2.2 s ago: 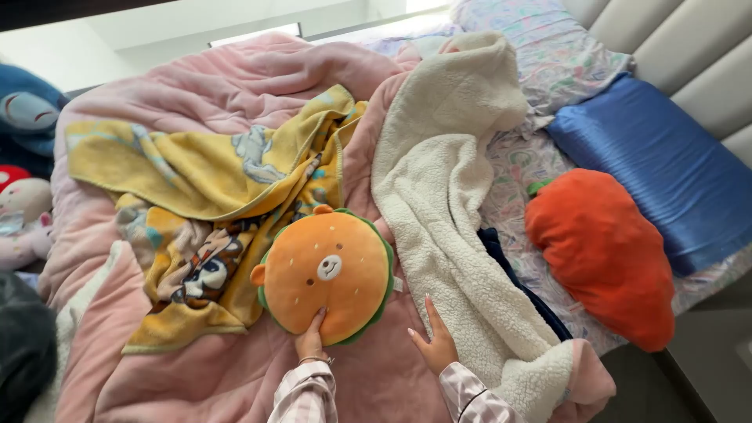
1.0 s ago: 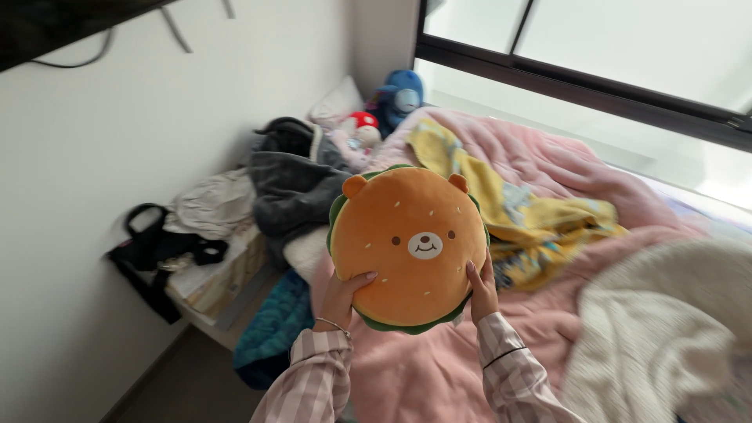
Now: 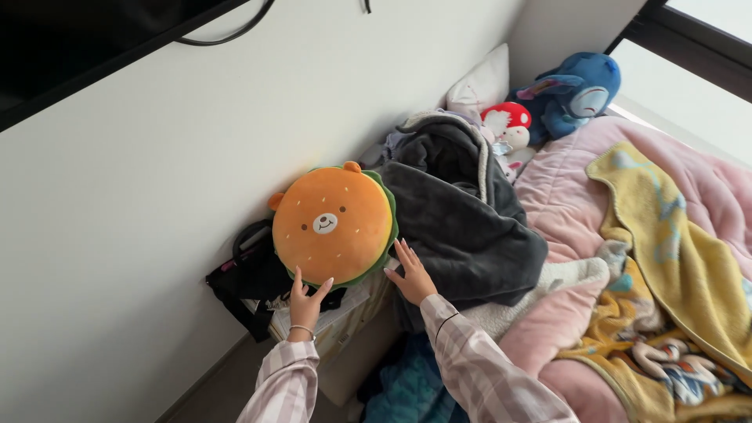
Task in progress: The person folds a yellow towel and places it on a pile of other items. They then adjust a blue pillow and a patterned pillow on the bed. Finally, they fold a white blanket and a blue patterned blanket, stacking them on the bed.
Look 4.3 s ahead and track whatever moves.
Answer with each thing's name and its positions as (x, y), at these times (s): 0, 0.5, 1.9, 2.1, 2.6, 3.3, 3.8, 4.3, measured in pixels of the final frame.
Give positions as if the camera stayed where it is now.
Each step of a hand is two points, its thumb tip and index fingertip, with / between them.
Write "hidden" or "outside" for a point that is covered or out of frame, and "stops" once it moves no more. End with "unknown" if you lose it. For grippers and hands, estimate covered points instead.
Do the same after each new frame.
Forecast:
round burger bear plush: (334, 226) (369, 232) stops
left hand: (334, 278)/(297, 268) (530, 353)/(488, 298) outside outside outside outside outside outside
right hand: (384, 270)/(395, 240) (561, 379)/(597, 345) outside outside outside outside outside outside

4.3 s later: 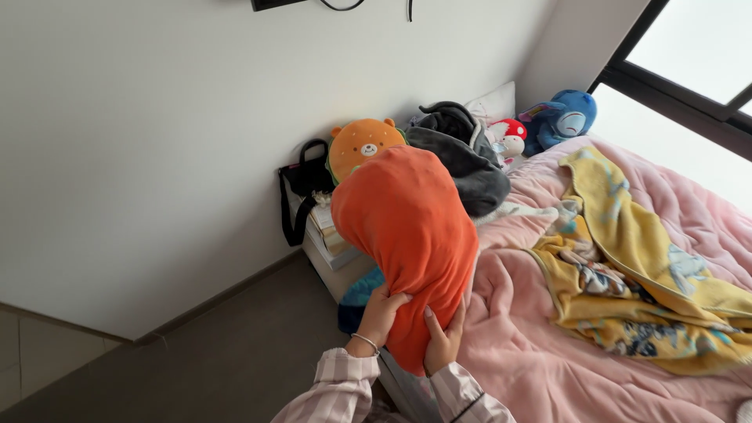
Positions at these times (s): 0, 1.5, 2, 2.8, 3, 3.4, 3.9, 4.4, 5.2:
orange carrot plush pillow: (409, 241) (377, 146) (374, 139) (384, 143) stops
yellow cartoon-print blanket: (635, 270) (635, 270) (635, 270) (635, 270) (635, 270) (635, 270) (624, 272) (633, 266) (614, 286)
left hand: (411, 294)/(415, 285) (356, 155)/(351, 139) (356, 146)/(350, 125) (478, 237)/(483, 208) (531, 310)/(546, 283) (542, 319)/(569, 301) (536, 310)/(546, 316) (566, 345)/(578, 347) (568, 321)/(605, 337)
right hand: (430, 308)/(459, 287) (352, 155)/(369, 139) (367, 156)/(386, 141) (483, 261)/(513, 246) (533, 318)/(570, 307) (557, 349)/(591, 344) (550, 347)/(585, 338) (568, 350)/(610, 336) (598, 373)/(590, 364)

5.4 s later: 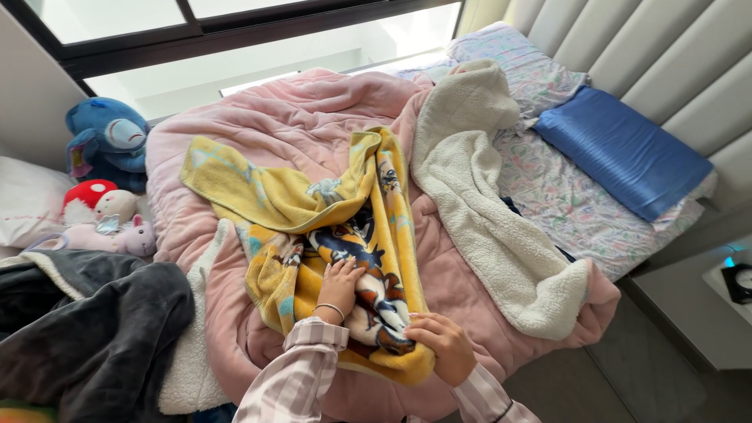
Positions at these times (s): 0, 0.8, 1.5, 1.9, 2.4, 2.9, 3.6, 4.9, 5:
yellow cartoon-print blanket: (329, 241) (331, 257) (324, 278) (330, 274) (149, 269) outside outside outside outside
left hand: (350, 282)/(365, 269) (344, 289)/(356, 270) (326, 331)/(278, 287) (323, 326)/(321, 269) (153, 297)/(90, 261) outside outside outside (18, 398)/outside
right hand: (415, 336)/(405, 335) (398, 339)/(400, 319) (359, 301)/(354, 300) (362, 295)/(361, 295) (147, 299)/(162, 296) outside outside (100, 331)/(58, 313) (117, 325)/(78, 300)

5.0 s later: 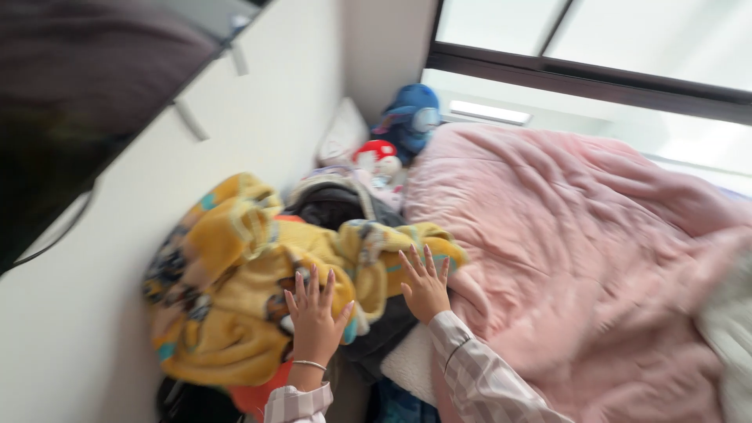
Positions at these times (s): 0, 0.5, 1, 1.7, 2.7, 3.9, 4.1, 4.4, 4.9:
left hand: (352, 304)/(332, 272) outside/(578, 380) outside outside outside outside outside outside outside
right hand: (403, 286)/(400, 253) outside/(636, 409) outside outside outside outside outside outside outside

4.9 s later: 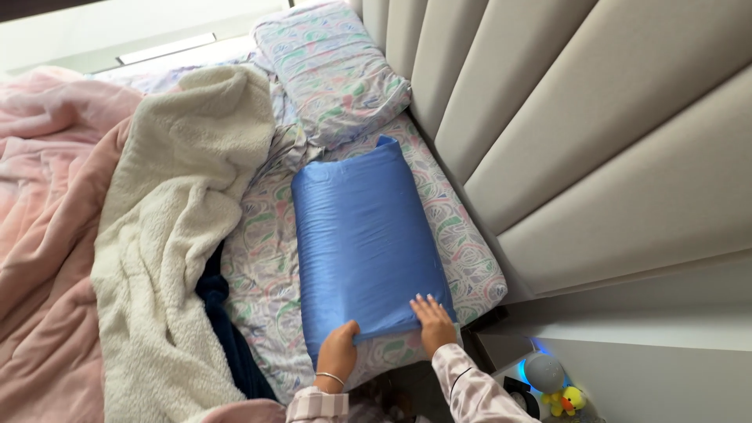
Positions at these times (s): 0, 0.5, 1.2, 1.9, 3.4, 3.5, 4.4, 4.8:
blue satin pillow: (368, 247) (364, 243) (354, 219) (365, 190) (370, 201) (368, 195) (359, 175) (360, 181)
left hand: (344, 348)/(355, 336) (301, 347)/(302, 322) (246, 271)/(248, 245) (205, 111)/(209, 98) (229, 105)/(245, 119) (231, 89)/(243, 96) (209, 88)/(226, 100) (208, 107)/(224, 113)
right hand: (435, 324)/(411, 299) (460, 310)/(443, 284) (464, 219)/(455, 212) (504, 93)/(507, 93) (519, 134)/(508, 138) (508, 114)/(506, 113) (509, 84)/(502, 96) (509, 101)/(502, 118)

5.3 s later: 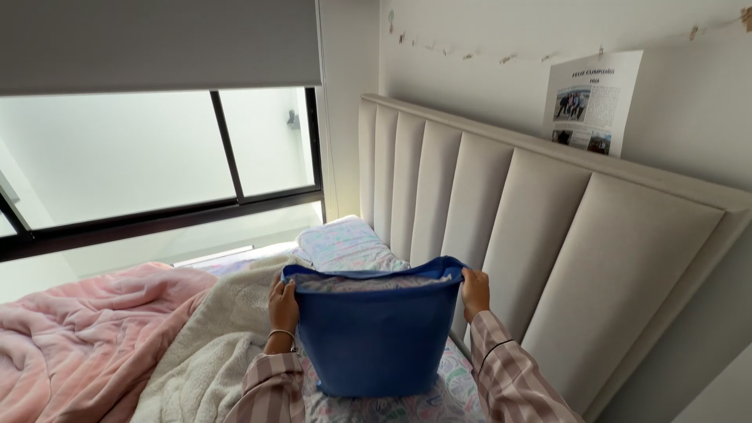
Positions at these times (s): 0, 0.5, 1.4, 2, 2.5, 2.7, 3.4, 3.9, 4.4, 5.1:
blue satin pillow: (374, 331) (386, 353) outside outside stops
left hand: (291, 279)/(291, 276) (302, 314)/(301, 322) outside outside/(386, 415) outside outside/(393, 416) (384, 373)/(382, 356) (377, 376)/(365, 358) outside outside
right hand: (464, 267)/(466, 272) (474, 301)/(469, 308) outside outside/(399, 414) outside outside/(396, 422) (386, 377)/(383, 358) (382, 374)/(386, 354) (387, 422)/(391, 397) outside

